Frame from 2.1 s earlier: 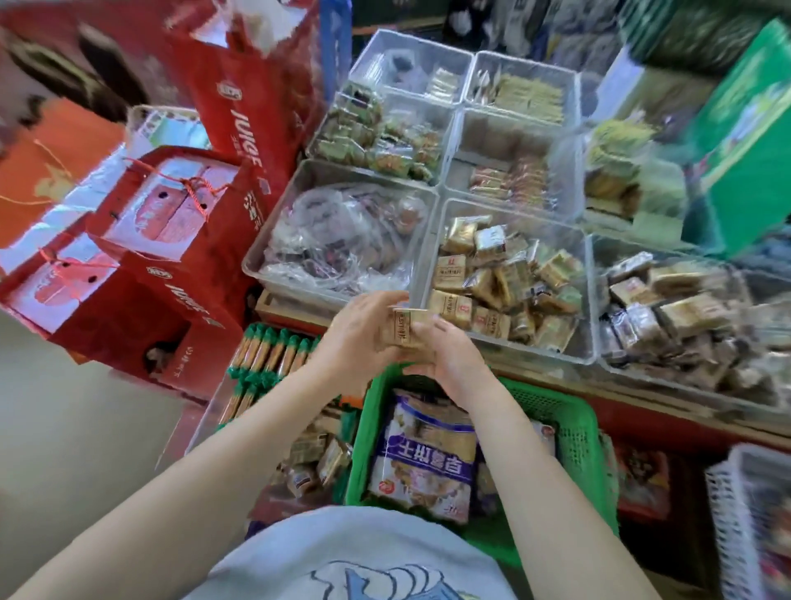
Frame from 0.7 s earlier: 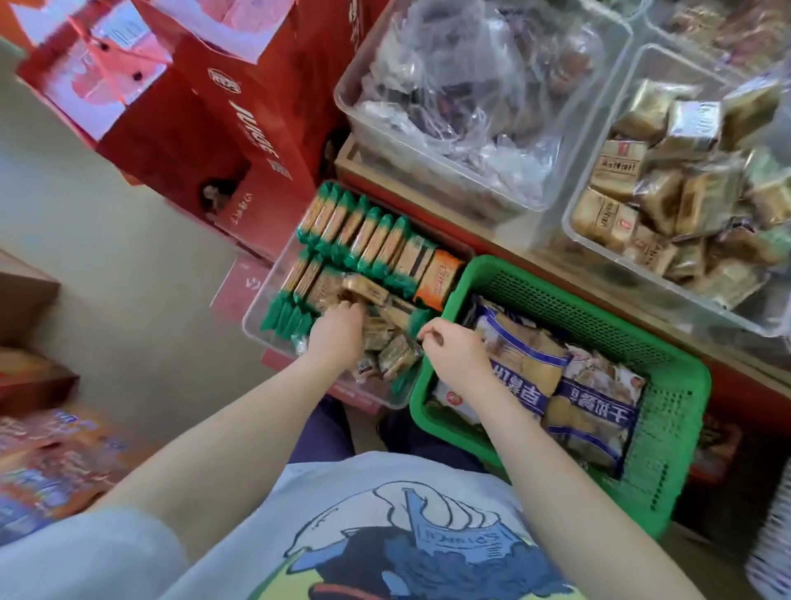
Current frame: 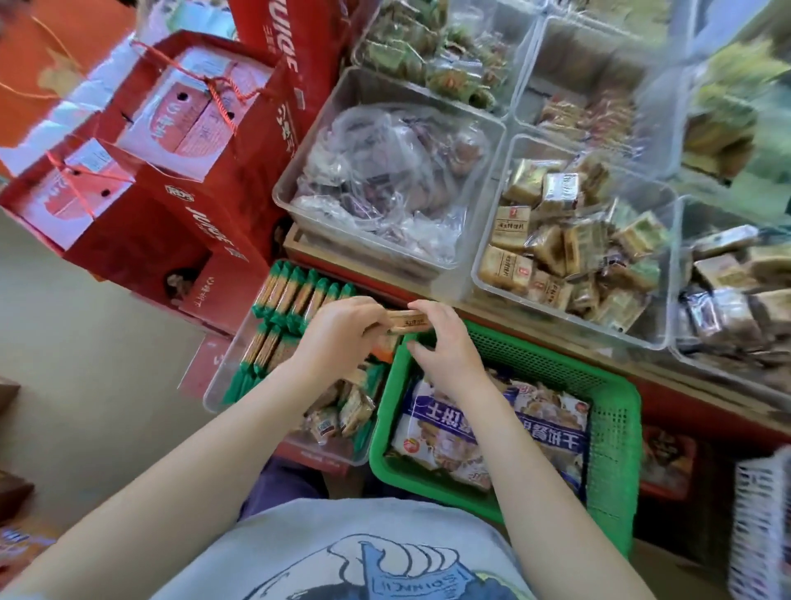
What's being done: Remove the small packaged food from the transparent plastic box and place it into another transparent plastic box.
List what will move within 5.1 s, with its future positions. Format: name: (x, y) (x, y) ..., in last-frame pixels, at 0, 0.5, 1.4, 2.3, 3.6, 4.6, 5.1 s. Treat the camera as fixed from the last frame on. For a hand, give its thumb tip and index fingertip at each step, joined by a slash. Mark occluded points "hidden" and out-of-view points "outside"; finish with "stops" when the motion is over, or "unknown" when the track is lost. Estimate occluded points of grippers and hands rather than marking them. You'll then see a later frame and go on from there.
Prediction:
gold-wrapped snack packet: (405, 322) (600, 195) (586, 170) stops
gold-wrapped snack packet: hidden hidden (327, 350) (501, 270) (570, 286) stops
gold-wrapped snack packet: hidden hidden hidden hidden (313, 369) (611, 229) (598, 253)
left hand: (376, 330)/(380, 328) (466, 319)/(455, 306) (316, 359)/(317, 339) (452, 278)/(448, 223) (292, 381)/(295, 349) (445, 303)/(444, 239) (411, 321)/(414, 284)
right hand: (411, 341)/(409, 304) (613, 234)/(634, 202) (397, 335)/(392, 334) (496, 282)/(507, 259) (369, 369)/(362, 378) (617, 259)/(652, 213) (471, 313)/(466, 300)

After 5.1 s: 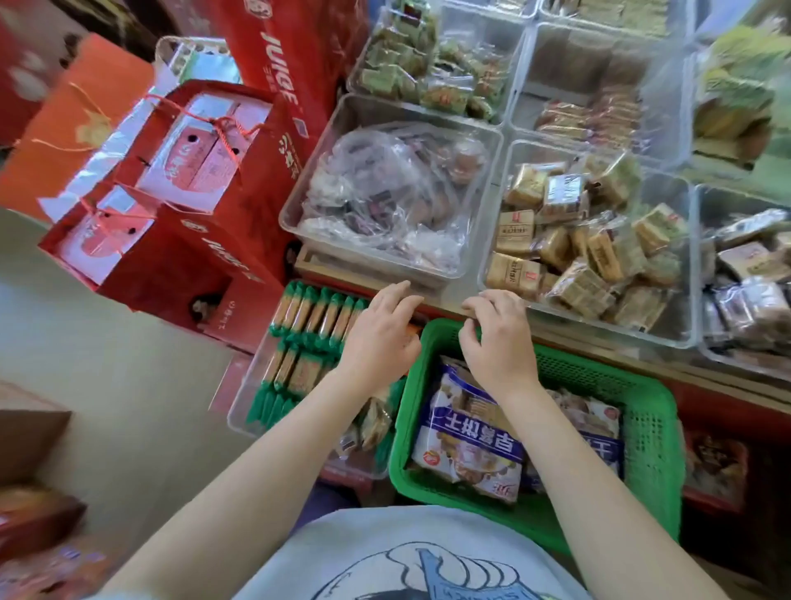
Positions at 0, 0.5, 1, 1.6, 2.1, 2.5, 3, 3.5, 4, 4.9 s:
gold-wrapped snack packet: hidden (339, 405) (337, 405) (491, 298) (625, 291) (641, 304) stops
gold-wrapped snack packet: hidden hidden hidden hidden hidden hidden (334, 404) (323, 403) (459, 300) (537, 239)
left hand: (415, 334)/(417, 297) (335, 443)/(333, 423) (333, 442)/(335, 410) (463, 309)/(478, 258) (486, 336)/(486, 265) (449, 329)/(454, 279) (319, 436)/(310, 410) (311, 420)/(316, 386) (422, 317)/(421, 261) (388, 300)/(393, 279)
right hand: (475, 322)/(469, 309) (384, 422)/(362, 400) (378, 407)/(369, 413) (492, 310)/(498, 284) (631, 307)/(641, 312) (479, 349)/(478, 349) (369, 400)/(374, 412) (347, 391)/(348, 389) (457, 326)/(470, 280) (445, 324)/(440, 321)

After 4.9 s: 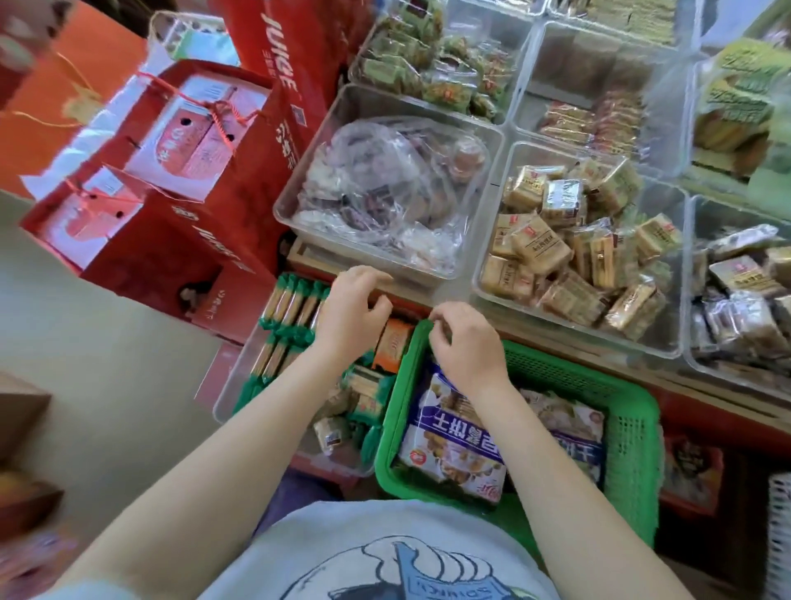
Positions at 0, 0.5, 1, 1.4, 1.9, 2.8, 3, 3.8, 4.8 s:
gold-wrapped snack packet: (335, 401) (330, 394) (354, 349) (550, 253) (597, 210) stops
gold-wrapped snack packet: (331, 433) (331, 433) (331, 433) (331, 433) (331, 433) (333, 428) (333, 425) (525, 332) (660, 251)
left hand: (383, 298)/(388, 277) (323, 403)/(320, 386) (341, 362)/(356, 331) (454, 303)/(445, 241) (441, 317)/(446, 253) (334, 432)/(323, 420) (338, 424)/(324, 415) (508, 331)/(509, 292) (568, 309)/(570, 255)
right hand: (439, 324)/(434, 321) (368, 379)/(364, 382) (341, 356)/(354, 328) (548, 261)/(560, 247) (593, 228)/(603, 203) (359, 399)/(359, 407) (368, 402)/(361, 404) (504, 342)/(516, 326) (665, 278)/(670, 251)

